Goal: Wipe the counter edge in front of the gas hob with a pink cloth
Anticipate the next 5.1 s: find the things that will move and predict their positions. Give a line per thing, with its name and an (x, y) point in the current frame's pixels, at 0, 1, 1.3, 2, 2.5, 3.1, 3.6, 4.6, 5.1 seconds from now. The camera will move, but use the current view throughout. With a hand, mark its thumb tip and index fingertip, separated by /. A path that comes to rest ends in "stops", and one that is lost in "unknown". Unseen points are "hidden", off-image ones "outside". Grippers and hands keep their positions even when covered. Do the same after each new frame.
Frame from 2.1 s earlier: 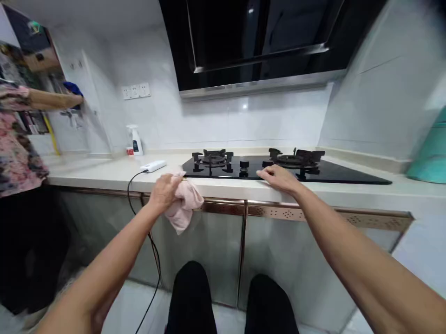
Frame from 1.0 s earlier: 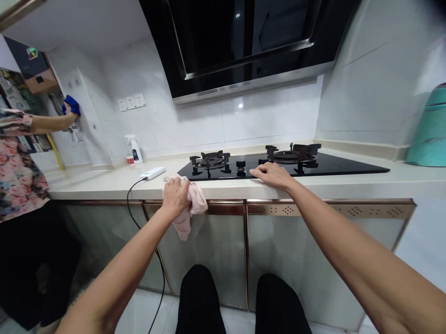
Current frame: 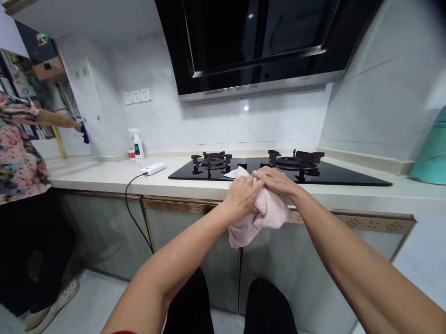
pink cloth: (259, 210) (233, 211) (206, 210) (284, 217) (253, 208) (225, 210) (313, 221) (315, 211) (364, 219)
left hand: (257, 207)/(260, 182) (209, 178)/(203, 180) (204, 173)/(202, 178) (209, 176)/(204, 180) (208, 176)/(204, 178) stops
right hand: (254, 171)/(252, 181) (233, 178)/(230, 178) (213, 179)/(209, 180) (294, 177)/(289, 178) (255, 172)/(254, 165) (215, 199)/(215, 185) (322, 200)/(319, 185) (294, 188)/(299, 183) (362, 193)/(365, 186)

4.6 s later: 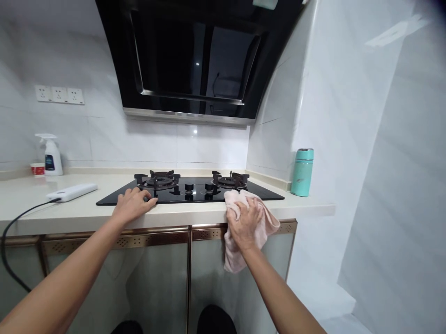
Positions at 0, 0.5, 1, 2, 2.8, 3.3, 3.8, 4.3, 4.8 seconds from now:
pink cloth: (247, 228) (276, 229) (254, 232) (244, 224) (183, 231) (245, 225) (261, 227) (190, 233) (183, 232)
left hand: (157, 199)/(150, 200) (157, 200)/(151, 201) (156, 201)/(151, 202) (156, 202)/(152, 203) (148, 198)/(149, 201) (152, 200)/(150, 203) (155, 201)/(152, 204) (155, 200)/(151, 204) (160, 195)/(160, 195)
right hand: (232, 210)/(235, 204) (273, 210)/(274, 204) (248, 204)/(249, 204) (237, 190)/(239, 195) (163, 204)/(166, 204) (235, 194)/(236, 197) (249, 197)/(253, 202) (173, 201)/(177, 204) (170, 194)/(171, 202)

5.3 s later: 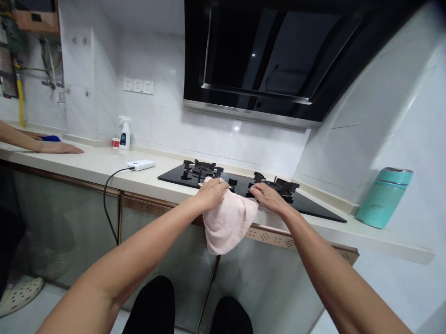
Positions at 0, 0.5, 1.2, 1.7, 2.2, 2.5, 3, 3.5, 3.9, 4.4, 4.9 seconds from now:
pink cloth: (227, 219) (233, 224) (165, 203) (179, 208) (238, 225) (216, 219) (158, 201) (182, 212) (230, 223) (206, 217) (168, 207)
left hand: (223, 194)/(228, 188) (250, 205)/(237, 198) (171, 181)/(168, 178) (192, 186)/(186, 182) (253, 209)/(241, 200) (227, 199)/(218, 193) (165, 178)/(161, 175) (190, 187)/(185, 185) (243, 205)/(233, 199) (215, 195)/(209, 191) (176, 182)/(171, 179)
right hand: (251, 190)/(249, 195) (256, 196)/(253, 200) stops

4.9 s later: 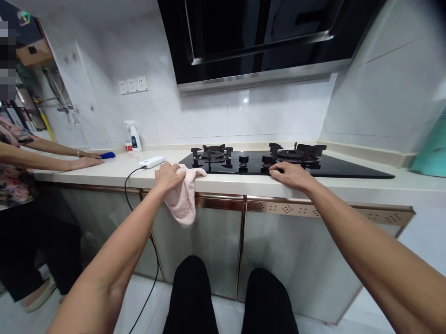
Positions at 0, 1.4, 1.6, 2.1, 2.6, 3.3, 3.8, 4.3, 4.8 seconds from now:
pink cloth: (182, 196) (195, 196) (184, 194) (170, 193) (200, 196) (200, 199) (231, 202) (235, 197) (232, 189)
left hand: (184, 171)/(180, 170) (196, 174)/(192, 172) (183, 172)/(180, 170) (167, 171)/(164, 169) (201, 180)/(195, 175) (202, 177)/(197, 175) (235, 177)/(229, 178) (236, 150)/(234, 159) (234, 153)/(226, 153)

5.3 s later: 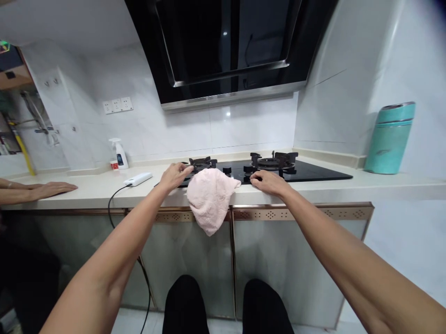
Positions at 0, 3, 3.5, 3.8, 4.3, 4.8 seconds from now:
pink cloth: (210, 198) hidden hidden hidden (215, 279) (210, 266)

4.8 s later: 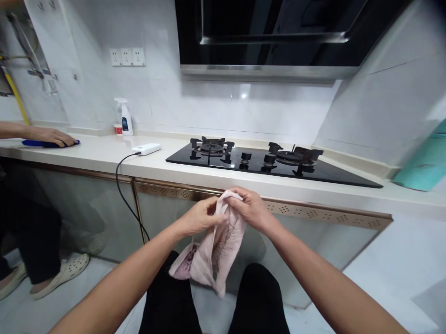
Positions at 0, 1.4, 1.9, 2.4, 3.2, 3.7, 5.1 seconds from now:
pink cloth: (217, 246) (227, 167) (227, 183) (223, 184) (293, 194) (323, 199) (200, 181)
left hand: (229, 219)/(231, 208) (203, 134)/(205, 131) (199, 175)/(202, 168) (213, 178)/(204, 170) (299, 197)/(291, 181) (315, 202)/(314, 184) (189, 184)/(188, 169)
right hand: (227, 197)/(222, 199) (275, 139)/(274, 141) (246, 165)/(244, 166) (227, 166)/(232, 168) (311, 180)/(300, 176) (330, 185)/(322, 181) (211, 187)/(212, 171)

